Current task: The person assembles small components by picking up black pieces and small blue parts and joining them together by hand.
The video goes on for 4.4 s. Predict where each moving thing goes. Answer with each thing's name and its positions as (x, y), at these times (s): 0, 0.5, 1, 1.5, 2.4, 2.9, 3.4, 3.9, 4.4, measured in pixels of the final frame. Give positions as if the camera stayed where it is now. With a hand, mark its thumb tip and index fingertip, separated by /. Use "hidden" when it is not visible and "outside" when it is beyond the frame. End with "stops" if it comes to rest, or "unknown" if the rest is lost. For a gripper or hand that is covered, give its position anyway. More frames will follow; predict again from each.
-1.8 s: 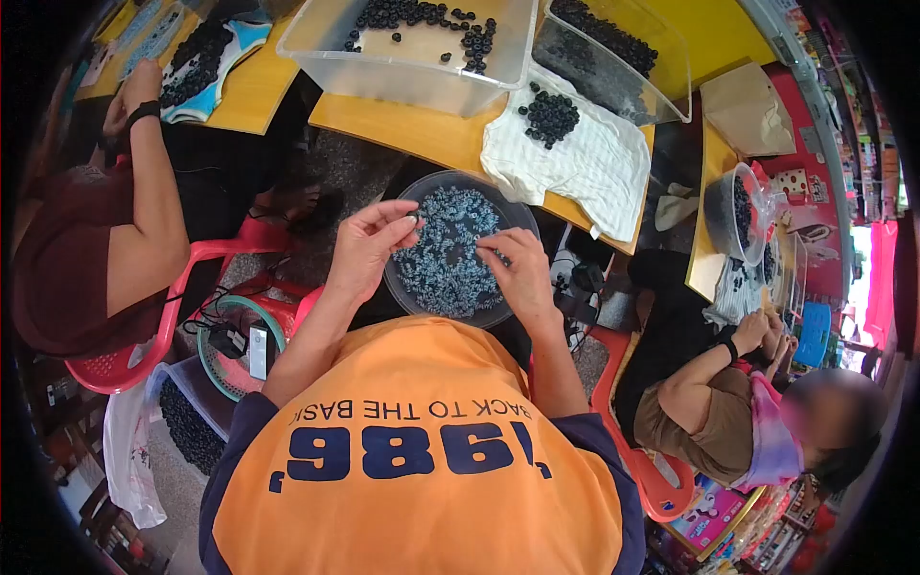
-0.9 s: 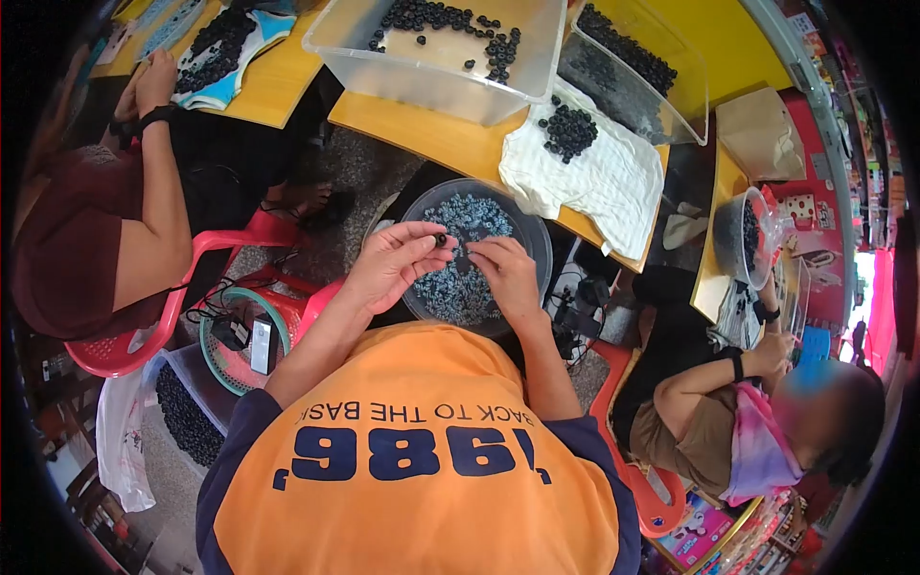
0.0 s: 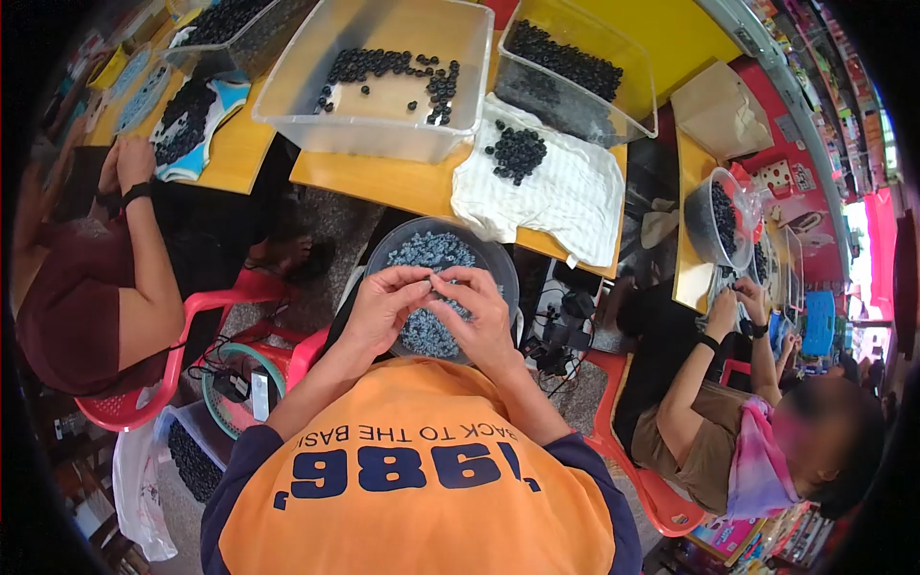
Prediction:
black round plastic shell: (433, 283) (434, 284) (430, 260) (428, 283) (429, 287) (427, 299) (426, 309) hidden hidden
small black plastic cap: hidden hidden (451, 259) (437, 287) (433, 288) hidden hidden hidden hidden
left hand: (421, 285)/(428, 273) (422, 286)/(428, 275) (416, 265)/(424, 248) (419, 294)/(425, 277) (418, 289)/(431, 275) (420, 307)/(436, 262) (419, 313)/(435, 279) (383, 88)/(385, 70) (421, 237)/(425, 226)
right hand: (439, 302)/(438, 283) (520, 186)/(528, 185) (457, 268)/(460, 257) (438, 297)/(445, 287) (430, 301)/(442, 291) (423, 322)/(425, 296) (417, 325)/(422, 306) (507, 158)/(508, 151) (485, 192)/(490, 180)

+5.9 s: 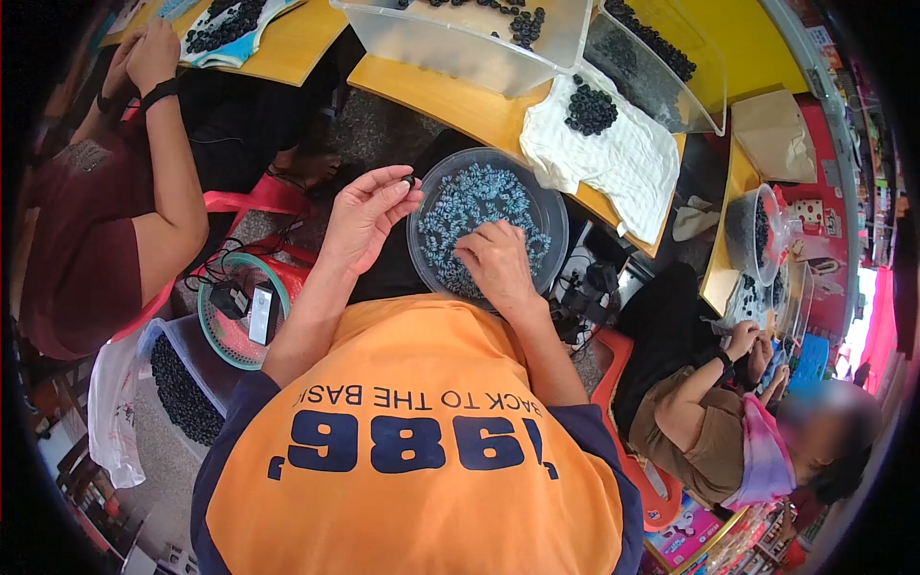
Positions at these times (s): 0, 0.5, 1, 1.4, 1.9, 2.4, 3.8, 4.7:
black round plastic shell: (408, 181) (433, 196) (499, 216) (491, 216) (487, 210) (502, 182) (510, 215) (528, 210)
small blue plastic part: hidden (457, 246) (507, 210) hidden hidden hidden hidden hidden
small black plastic cap: hidden hidden hidden hidden hidden (588, 145) (515, 221) (530, 215)
left hand: (401, 186)/(407, 170) (421, 200)/(430, 184) (484, 216)/(496, 203) (476, 212)/(486, 202) (476, 210)/(485, 200) (489, 179)/(500, 169) (500, 216)/(515, 198) (516, 212)/(522, 178)
right hand: (463, 253)/(464, 247) (467, 252)/(467, 244) (514, 220)/(515, 206) (505, 230)/(510, 211) (574, 127)/(576, 118) (595, 147)/(589, 135) (515, 235)/(523, 220) (536, 225)/(547, 213)

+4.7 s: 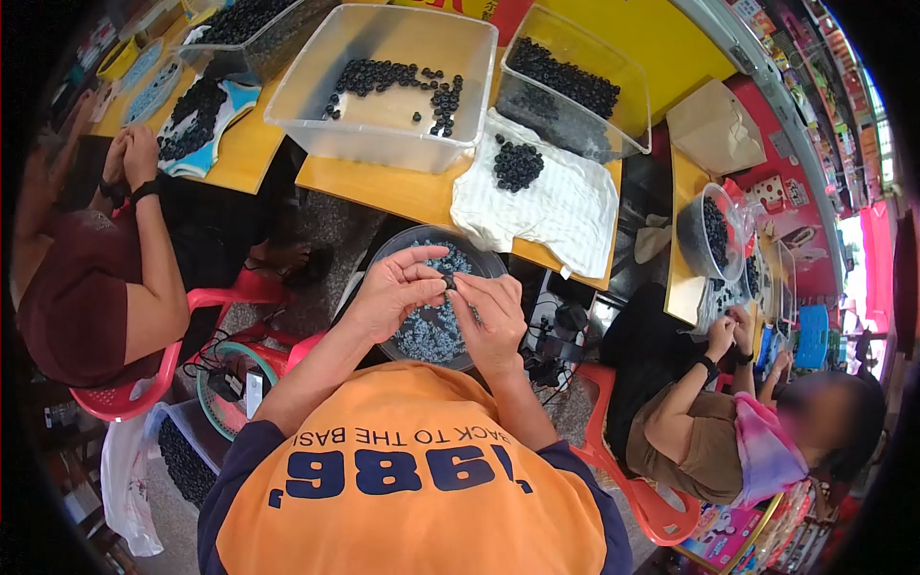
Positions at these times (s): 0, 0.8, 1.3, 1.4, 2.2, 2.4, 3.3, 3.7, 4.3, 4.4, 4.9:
black round plastic shell: hidden (500, 184) (455, 270) (451, 279) (391, 265) (354, 269) (350, 279) (376, 284) (426, 298) (424, 299) (414, 291)
small black plastic cap: hidden hidden hidden hidden hidden (513, 212) (513, 212) (513, 212) (513, 212) (513, 212) (495, 227)
left hand: (439, 285)/(443, 253) (412, 217)/(417, 204) (447, 282)/(456, 257) (439, 291)/(450, 268) (376, 266)/(388, 255) (341, 273)/(351, 260) (338, 280)/(347, 269) (364, 283)/(373, 274) (416, 302)/(421, 287) (415, 304)/(418, 289) (402, 294)/(406, 282)
right hand: (458, 294)/(462, 282) (502, 192)/(505, 180) (473, 266)/(461, 263) (464, 276)/(455, 272) (513, 218)/(516, 207) (454, 275)/(455, 268) (433, 307)/(430, 305) (437, 302)/(433, 297) (439, 301)/(436, 288) (437, 304)/(435, 291) (517, 227)/(517, 214)

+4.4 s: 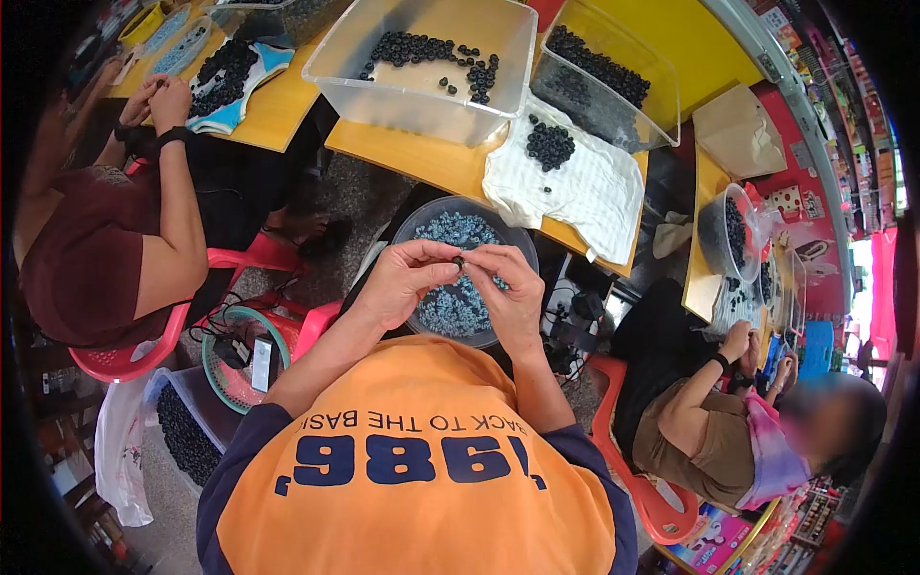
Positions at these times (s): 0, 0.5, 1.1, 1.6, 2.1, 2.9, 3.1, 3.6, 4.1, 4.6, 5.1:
black round plastic shell: (457, 263) (447, 255) (446, 254) (443, 254) (443, 258) (439, 290) hidden hidden hidden hidden hidden
small black plastic cap: (546, 188) (529, 200) (501, 219) (460, 257) (448, 262) hidden hidden hidden hidden hidden hidden
black round plastic shell: hidden hidden hidden hidden hidden hidden hidden hidden (517, 219) (441, 234) (387, 236)
left hand: (448, 268)/(452, 253) (434, 257)/(440, 246) (436, 257)/(443, 243) (428, 256)/(434, 244) (429, 258)/(440, 246) (432, 289)/(444, 267) (436, 251)/(442, 226) (457, 93)/(461, 70) (496, 232)/(500, 221) (431, 234)/(436, 224) (378, 240)/(382, 228)
right hand: (471, 270)/(470, 255) (550, 203)/(551, 191) (510, 221)/(505, 212) (462, 269)/(464, 253) (452, 271)/(456, 259) (437, 303)/(438, 282) (479, 270)/(486, 262) (547, 172)/(556, 169) (521, 230)/(530, 213) (491, 253)/(495, 233) (448, 284)/(443, 277)

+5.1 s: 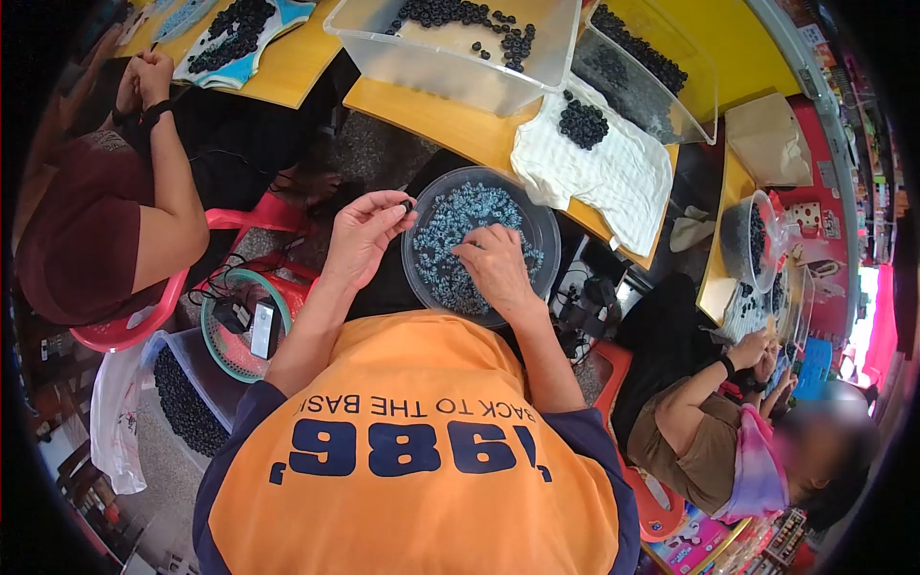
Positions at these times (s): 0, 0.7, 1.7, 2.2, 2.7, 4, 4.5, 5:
black round plastic shell: (407, 206) (426, 219) (452, 250) (457, 248) (462, 223) (466, 259) hidden hidden
small black plastic cap: hidden hidden hidden hidden (590, 160) (469, 260) hidden hidden
left hand: (396, 209)/(402, 196) (417, 226)/(424, 210) (444, 255)/(451, 243) (445, 247)/(456, 237) (448, 221)/(461, 211) (461, 257)/(481, 219) (492, 207)/(500, 180) (500, 60)/(505, 40)
right hand: (467, 260)/(463, 253) (467, 256)/(466, 248) (456, 264)/(466, 250) (600, 156)/(603, 148) (592, 169)/(596, 162) (470, 277)/(466, 247) (516, 235)/(522, 220) (573, 132)/(581, 117)

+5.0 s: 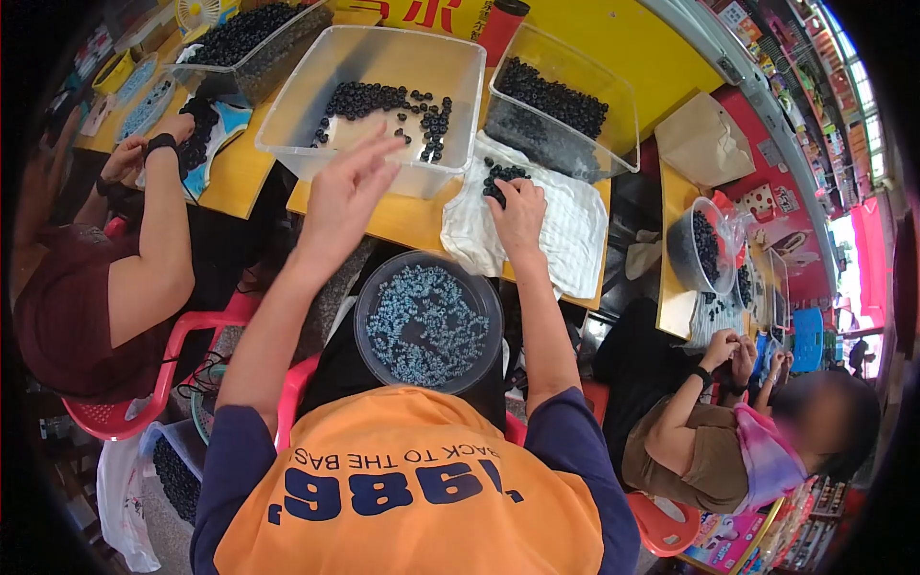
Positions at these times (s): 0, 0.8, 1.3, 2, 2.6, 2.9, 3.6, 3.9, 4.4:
black round plastic shell: hidden (388, 302) (352, 310) (411, 319) (429, 326) (424, 325) (420, 312) (415, 311) (420, 304)
small black plastic cap: hidden (507, 213) (507, 213) (507, 213) (507, 213) (507, 213) (507, 213) (515, 216) (479, 264)
left hand: (393, 166)/(397, 143) (380, 304)/(383, 296) (343, 307)/(345, 299) (398, 322)/(406, 311) (414, 334)/(422, 316) (413, 330)/(419, 316) (409, 316)/(417, 302) (401, 313)/(408, 301) (404, 306)/(412, 294)
right hand: (495, 199)/(499, 183) (419, 324)/(419, 310) (401, 354)/(399, 352) (441, 321)/(436, 307) (443, 327)/(445, 315) (437, 332)/(440, 319) (500, 249)/(496, 241) (511, 214)/(515, 207) (486, 268)/(478, 257)

